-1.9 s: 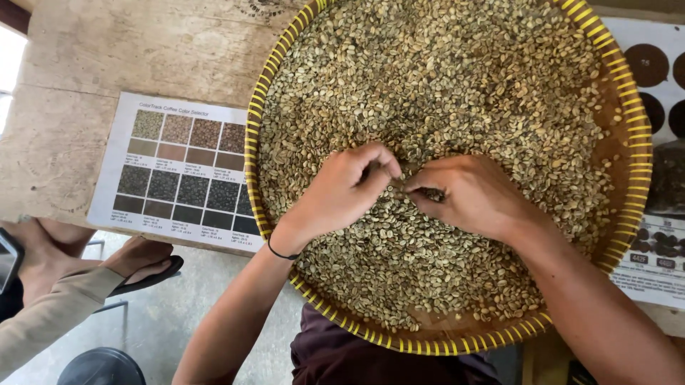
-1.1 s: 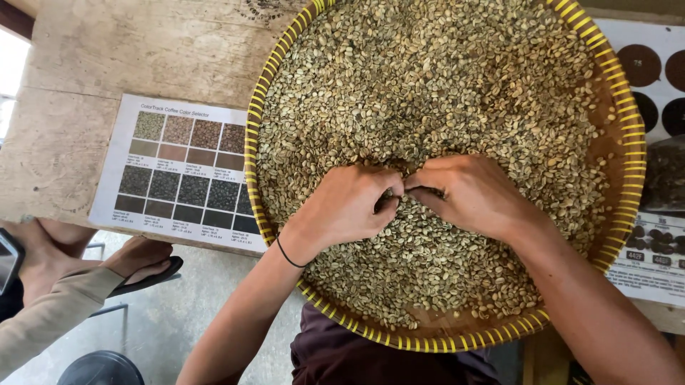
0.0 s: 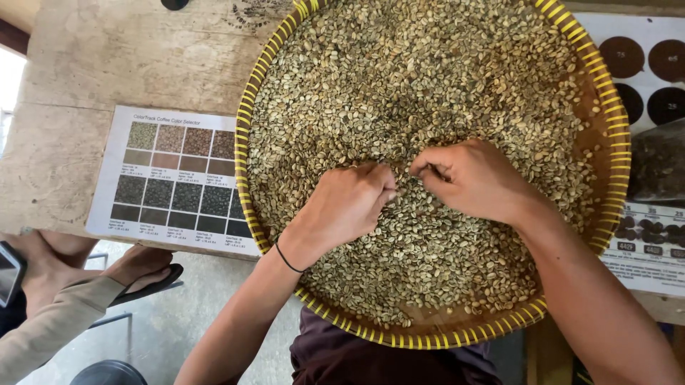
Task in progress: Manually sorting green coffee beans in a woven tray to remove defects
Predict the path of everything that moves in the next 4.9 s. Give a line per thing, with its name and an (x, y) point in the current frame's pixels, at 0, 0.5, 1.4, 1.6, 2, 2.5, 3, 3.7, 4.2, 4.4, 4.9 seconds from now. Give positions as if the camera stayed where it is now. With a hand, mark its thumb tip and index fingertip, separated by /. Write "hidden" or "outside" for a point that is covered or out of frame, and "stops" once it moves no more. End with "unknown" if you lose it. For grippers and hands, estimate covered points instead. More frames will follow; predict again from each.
left hand: (384, 192)/(388, 190) (366, 160)/(373, 160) (382, 198)/(387, 200) (381, 199)/(387, 202) (390, 190)/(390, 182) (367, 139)/(369, 138) (365, 135)/(374, 130) (355, 164)/(365, 160) (356, 176)/(372, 173) (361, 177)/(373, 173) (365, 173)/(373, 172)
right hand: (428, 178)/(419, 182) (410, 197)/(402, 193) (442, 165)/(422, 169) (432, 162)/(424, 175) (413, 179)/(416, 174) (429, 169)/(422, 165) (435, 154)/(421, 147) (422, 164)/(407, 161) (434, 157)/(411, 156) (437, 158)/(414, 160) (424, 167)/(400, 165)

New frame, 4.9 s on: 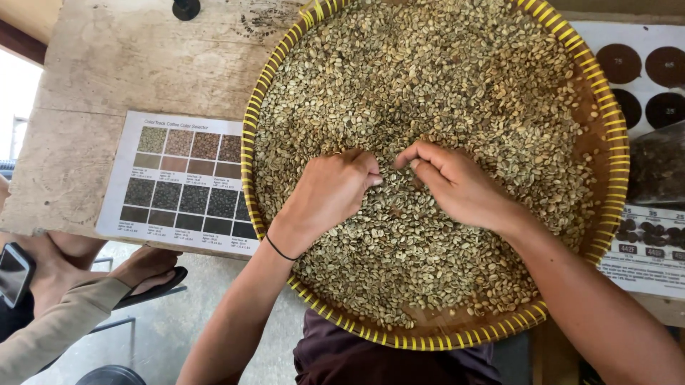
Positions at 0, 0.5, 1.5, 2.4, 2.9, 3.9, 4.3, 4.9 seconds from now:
left hand: (366, 177)/(374, 176) (365, 186)/(367, 185) (432, 147)/(429, 147) (517, 118)/(501, 89) (471, 151)/(471, 112) (431, 157)/(442, 129) (401, 138)/(408, 118) (385, 129)/(401, 114)
right hand: (423, 170)/(400, 169) (402, 190)/(384, 183) (423, 141)/(412, 148) (475, 103)/(420, 118) (542, 96)/(554, 163) outside (640, 134)/(613, 120) (461, 172)/(441, 174)

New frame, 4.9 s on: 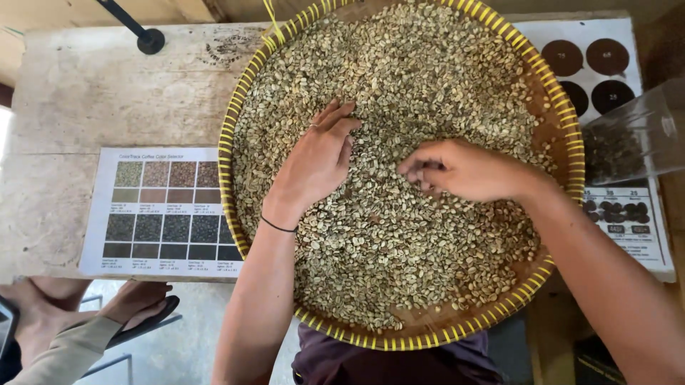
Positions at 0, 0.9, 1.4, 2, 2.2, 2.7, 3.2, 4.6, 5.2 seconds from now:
left hand: (349, 142)/(363, 126) (411, 186)/(415, 177) (447, 206)/(456, 186) (455, 196)/(454, 191) (453, 193)/(450, 187) (433, 167)/(433, 162) (441, 178)/(451, 176) (438, 165)/(449, 163) (434, 158)/(452, 174)
right hand: (424, 175)/(407, 178) (445, 156)/(430, 161) (476, 192)/(467, 183) (472, 197)/(474, 187) (474, 194)/(474, 188) (465, 200)/(465, 193) (479, 186)/(476, 183) (471, 197)/(467, 194) (461, 183)/(443, 173)

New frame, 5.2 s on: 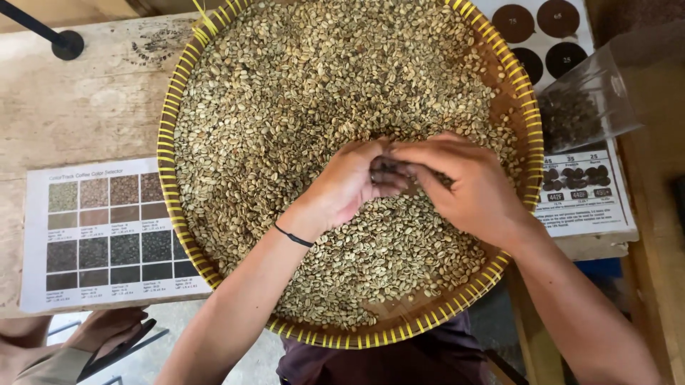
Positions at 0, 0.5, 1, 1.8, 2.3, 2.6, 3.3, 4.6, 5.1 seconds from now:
handful of dark defective coffee beans: (382, 167) (374, 191) hidden hidden hidden (347, 187) (347, 192) hidden hidden
left hand: (387, 144)/(408, 159) (393, 199)/(396, 206) (393, 213)/(399, 205) (353, 160)/(370, 165) (368, 172)/(385, 179) (358, 195)/(366, 193) (359, 200)/(362, 193) (299, 119)/(313, 120) (267, 92)/(278, 96)
right hand: (415, 169)/(394, 160) (432, 205)/(427, 200) (424, 203)/(414, 200) (394, 204)/(390, 201) (419, 184)/(406, 186) (389, 205)/(384, 202) (406, 176)/(396, 176) (335, 199)/(325, 199) (378, 80)/(366, 67)

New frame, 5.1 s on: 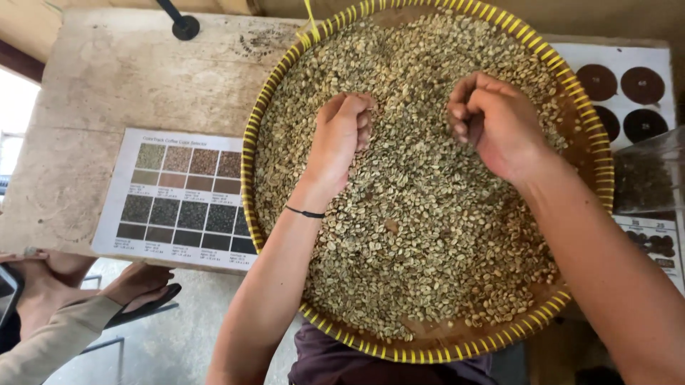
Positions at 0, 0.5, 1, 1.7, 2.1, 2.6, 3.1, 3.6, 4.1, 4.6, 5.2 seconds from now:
handful of dark defective coffee beans: hidden (413, 139) (424, 119) hidden hidden hidden hidden hidden hidden hidden hidden
left hand: (365, 102)/(372, 107) (391, 105)/(435, 105) (397, 91)/(442, 90) (464, 119)/(439, 88) (426, 148)/(399, 99) (392, 123)/(391, 77) (475, 193)/(462, 125) (422, 137)/(443, 119) (396, 143)/(417, 128) (398, 151)/(390, 149) (397, 136)/(401, 130)
right hand: (467, 110)/(458, 96) (450, 94)/(424, 103) (470, 97)/(435, 107) (499, 121)/(531, 150) outside outside (458, 105)/(442, 98) (486, 72)/(471, 68) (456, 104)/(443, 101) (423, 133)/(417, 128) (421, 144)/(426, 139)

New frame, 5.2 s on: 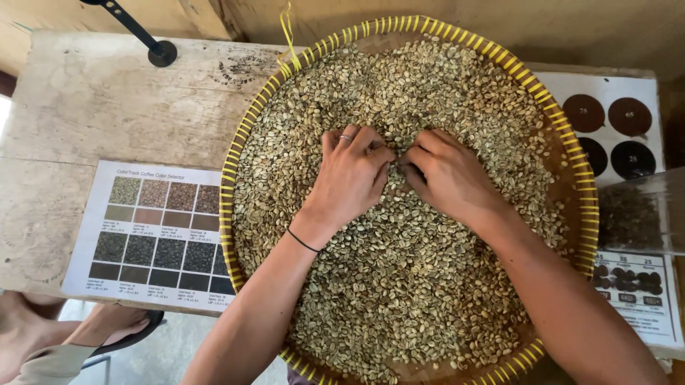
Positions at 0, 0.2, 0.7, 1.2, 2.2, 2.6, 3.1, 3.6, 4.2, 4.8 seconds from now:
left hand: (383, 171)/(387, 165) (387, 171)/(389, 167) (391, 179)/(390, 174) (381, 141)/(386, 141) (402, 171)/(416, 159) (405, 183)/(407, 181) (387, 175)/(386, 174) (397, 179)/(400, 179) (396, 180)/(396, 181) (387, 169)/(399, 170)
right hand: (407, 175)/(413, 170) (413, 167)/(416, 163) (427, 160)/(433, 147) (448, 141)/(444, 138) (437, 159)/(433, 160) (457, 160)/(435, 167) (428, 178)/(423, 171) (448, 154)/(441, 146) (426, 172)/(419, 172) (421, 174)/(415, 166)

